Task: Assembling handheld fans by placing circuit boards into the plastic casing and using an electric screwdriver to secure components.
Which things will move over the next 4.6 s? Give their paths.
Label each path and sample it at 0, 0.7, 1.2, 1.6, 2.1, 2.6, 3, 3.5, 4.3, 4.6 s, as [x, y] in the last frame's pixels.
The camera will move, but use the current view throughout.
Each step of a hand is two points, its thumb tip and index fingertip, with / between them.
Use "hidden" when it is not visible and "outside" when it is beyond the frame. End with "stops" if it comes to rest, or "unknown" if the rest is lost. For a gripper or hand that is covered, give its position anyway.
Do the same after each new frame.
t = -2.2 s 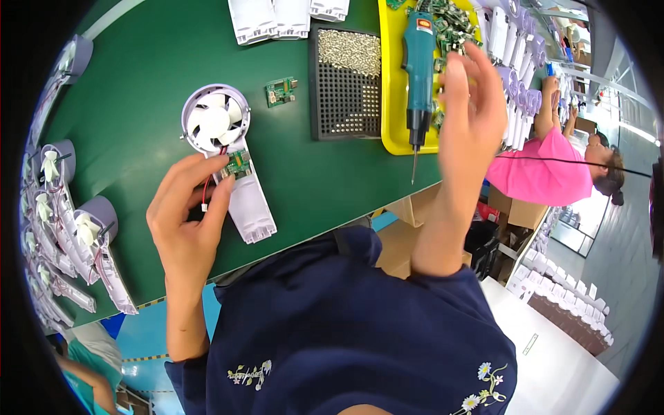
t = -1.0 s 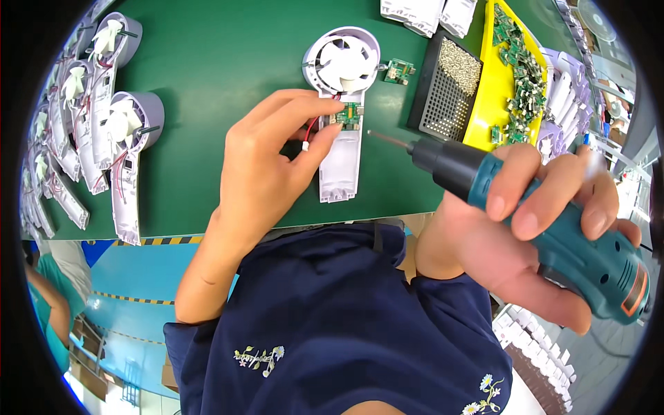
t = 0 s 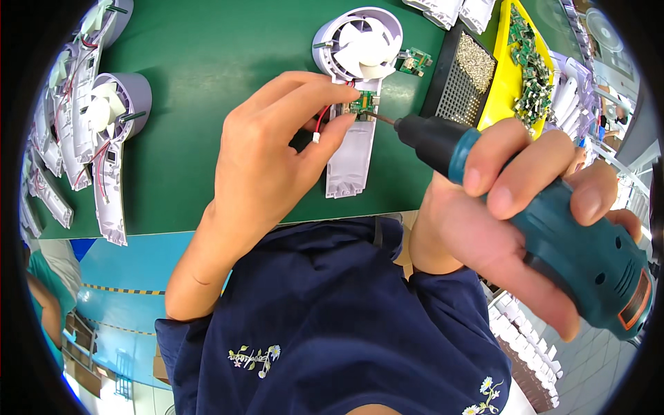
teal electric screwdriver: [534, 213] [535, 232] [442, 144] [438, 141] [432, 149] [433, 135] [551, 209] [545, 221] [542, 220] [549, 232]
lavender handheld fan casing: [355, 94] [354, 96] [388, 114] [392, 130] [387, 132] [386, 106] [350, 93] stops
small green circuit board: [361, 105] [361, 103] [394, 133] [392, 144] [388, 145] [389, 109] [352, 103] stops
left hand: [343, 115]/[349, 92] [340, 116]/[353, 89] [367, 143]/[378, 106] [372, 162]/[385, 125] [367, 162]/[377, 121] [369, 119]/[369, 77] [336, 118]/[341, 79] [341, 119]/[343, 83] stops

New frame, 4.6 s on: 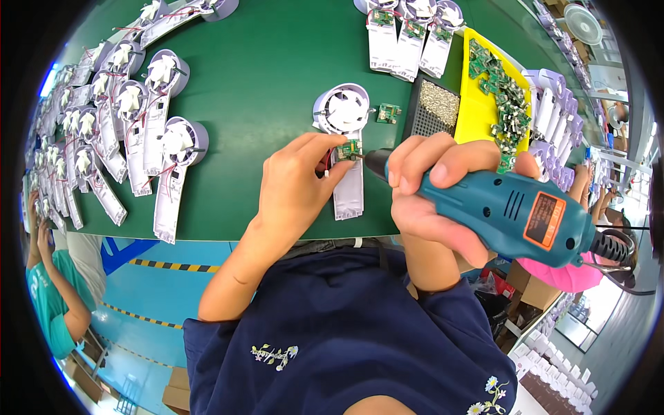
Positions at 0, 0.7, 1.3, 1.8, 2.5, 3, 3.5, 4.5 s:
teal electric screwdriver: [490, 205] [534, 193] [480, 131] [486, 143] stops
small green circuit board: [348, 150] [350, 149] [291, 134] [298, 142] stops
lavender handheld fan casing: [174, 171] [174, 171] [174, 171] [174, 171] [184, 168] [197, 168] [196, 170] [191, 170]
tiny plastic switch piece: hidden hidden hidden hidden hidden [279, 207] [275, 217] [267, 238]
left hand: [343, 164]/[340, 137] [346, 163]/[342, 138] [288, 147]/[281, 125] [241, 181]/[228, 163] [179, 192]/[176, 181] [199, 188]/[195, 183] [209, 201]/[202, 198] [261, 242]/[261, 233]
right hand: [455, 279]/[545, 156] [571, 258]/[592, 166] [470, 132]/[494, 117] [362, 168]/[363, 159] [375, 158]/[379, 152] [285, 209]/[285, 200] [216, 183]/[212, 177] [281, 246]/[258, 229]

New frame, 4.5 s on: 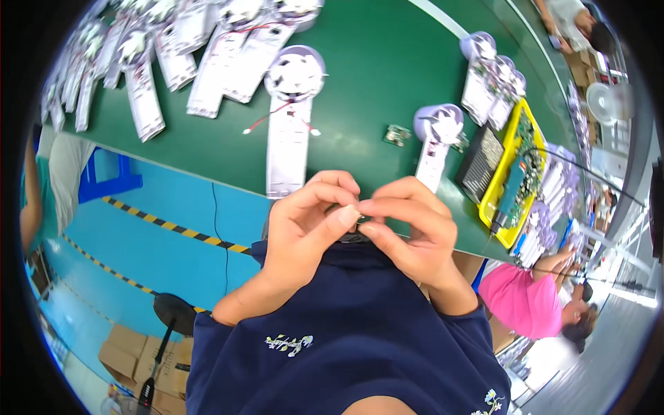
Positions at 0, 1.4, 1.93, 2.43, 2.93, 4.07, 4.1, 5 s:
small green circuit board: [397, 135] [397, 135] [397, 135] [397, 135] [397, 135] [400, 160] [400, 165] [429, 161]
tiny plastic switch piece: [359, 211] [434, 205] [427, 166] [424, 165] hidden hidden hidden hidden
left hand: [350, 214]/[354, 205] [425, 202]/[432, 210] [407, 196]/[413, 169] [407, 195]/[412, 165] [409, 192]/[415, 159] [373, 167]/[383, 142] [376, 171]/[386, 146] [410, 143]/[414, 135]
right hand: [363, 224]/[361, 199] [431, 210]/[442, 201] [432, 176]/[438, 166] [428, 174]/[434, 166] [429, 174]/[433, 163] [414, 178]/[426, 152] [413, 182]/[425, 156] [431, 178]/[441, 156]

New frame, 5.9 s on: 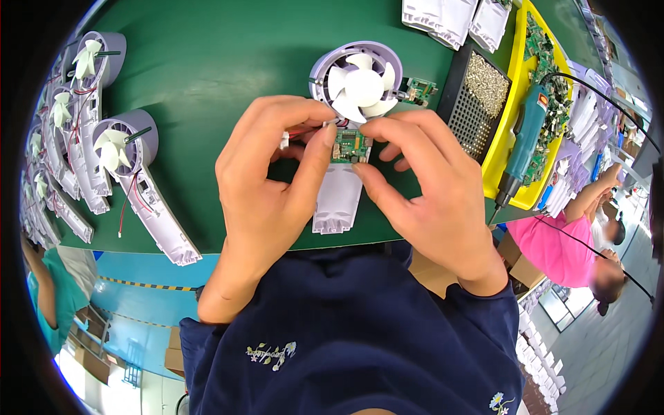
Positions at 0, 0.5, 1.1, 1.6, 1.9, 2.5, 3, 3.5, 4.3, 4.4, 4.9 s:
teal electric screwdriver: [526, 140] [526, 140] [526, 140] [526, 140] [526, 140] [580, 174] [553, 233] [522, 270] [513, 271] [506, 277] [545, 278]
small green circuit board: [350, 146] [349, 146] [344, 145] [343, 143] [349, 138] [355, 135] [363, 136] stops
left hand: [324, 128]/[326, 111] [321, 134]/[326, 115] [321, 130]/[322, 114] [320, 146]/[339, 128] [333, 153]/[340, 123] [343, 149]/[348, 121] [347, 152]/[352, 124] [347, 154]/[356, 126] [346, 155]/[357, 127] [344, 154]/[356, 127] [350, 154]/[360, 124]
right hand: [372, 170]/[368, 130] [354, 176]/[373, 122] [342, 146]/[380, 124] [342, 143]/[382, 120] [464, 139]/[475, 123] [584, 193]/[579, 157] [576, 345]/[637, 282] [524, 399]/[611, 366] [501, 403]/[586, 392] [504, 404]/[596, 383] [567, 359]/[634, 270]

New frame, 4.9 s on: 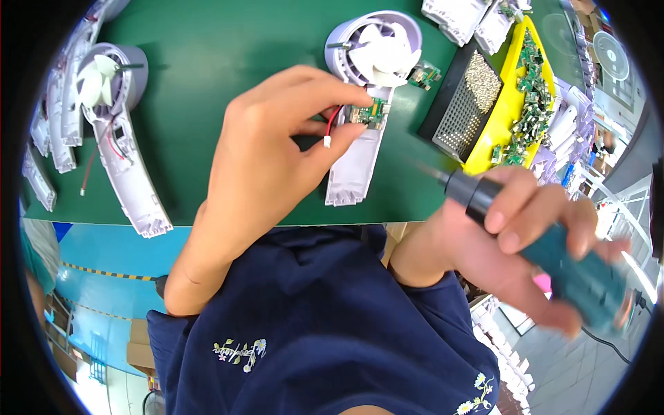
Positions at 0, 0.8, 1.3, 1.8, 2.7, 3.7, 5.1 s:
teal electric screwdriver: [539, 247] [444, 145] [437, 148] [410, 133] [417, 116] [437, 35] [449, 47]
lavender handheld fan casing: [366, 102] [373, 137] [369, 144] [351, 133] [355, 110] [376, 21] [378, 9]
small green circuit board: [367, 113] [374, 155] [367, 160] [350, 142] [353, 117] [378, 29] [377, 19]
left hand: [348, 128]/[364, 98] [356, 174]/[376, 132] [353, 175]/[373, 138] [346, 162]/[352, 130] [341, 120]/[352, 94] [367, 15]/[369, 6] outside
right hand: [567, 323]/[620, 230] [391, 169]/[404, 118] [385, 172]/[395, 130] [362, 157]/[374, 122] [367, 130]/[373, 102] [390, 40]/[393, 32] [392, 51]/[399, 30]

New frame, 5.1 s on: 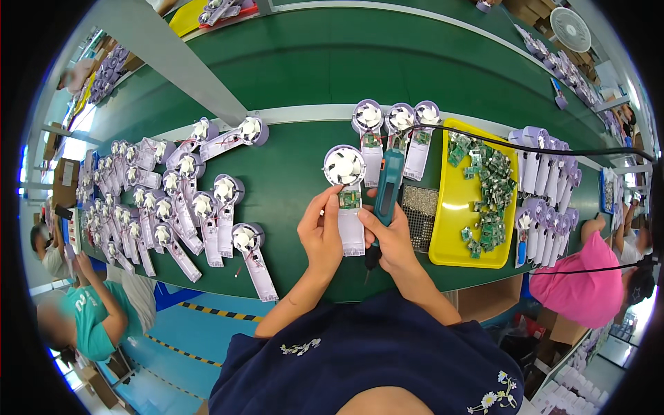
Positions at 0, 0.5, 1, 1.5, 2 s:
teal electric screwdriver: [387, 195] [381, 194] [381, 191] [386, 187] [418, 195]
lavender handheld fan casing: [348, 194] [348, 195] [348, 190] [337, 173] [337, 135]
small green circuit board: [349, 199] [348, 200] [349, 195] [338, 177] [337, 134]
left hand: [334, 198]/[339, 189] [334, 197]/[339, 188] [334, 192]/[338, 182] [324, 175]/[328, 167] [325, 129]/[323, 125]
right hand: [359, 212]/[367, 194] [358, 211]/[362, 196] [357, 207]/[362, 193] [362, 199]/[369, 185] [396, 207]/[400, 195]

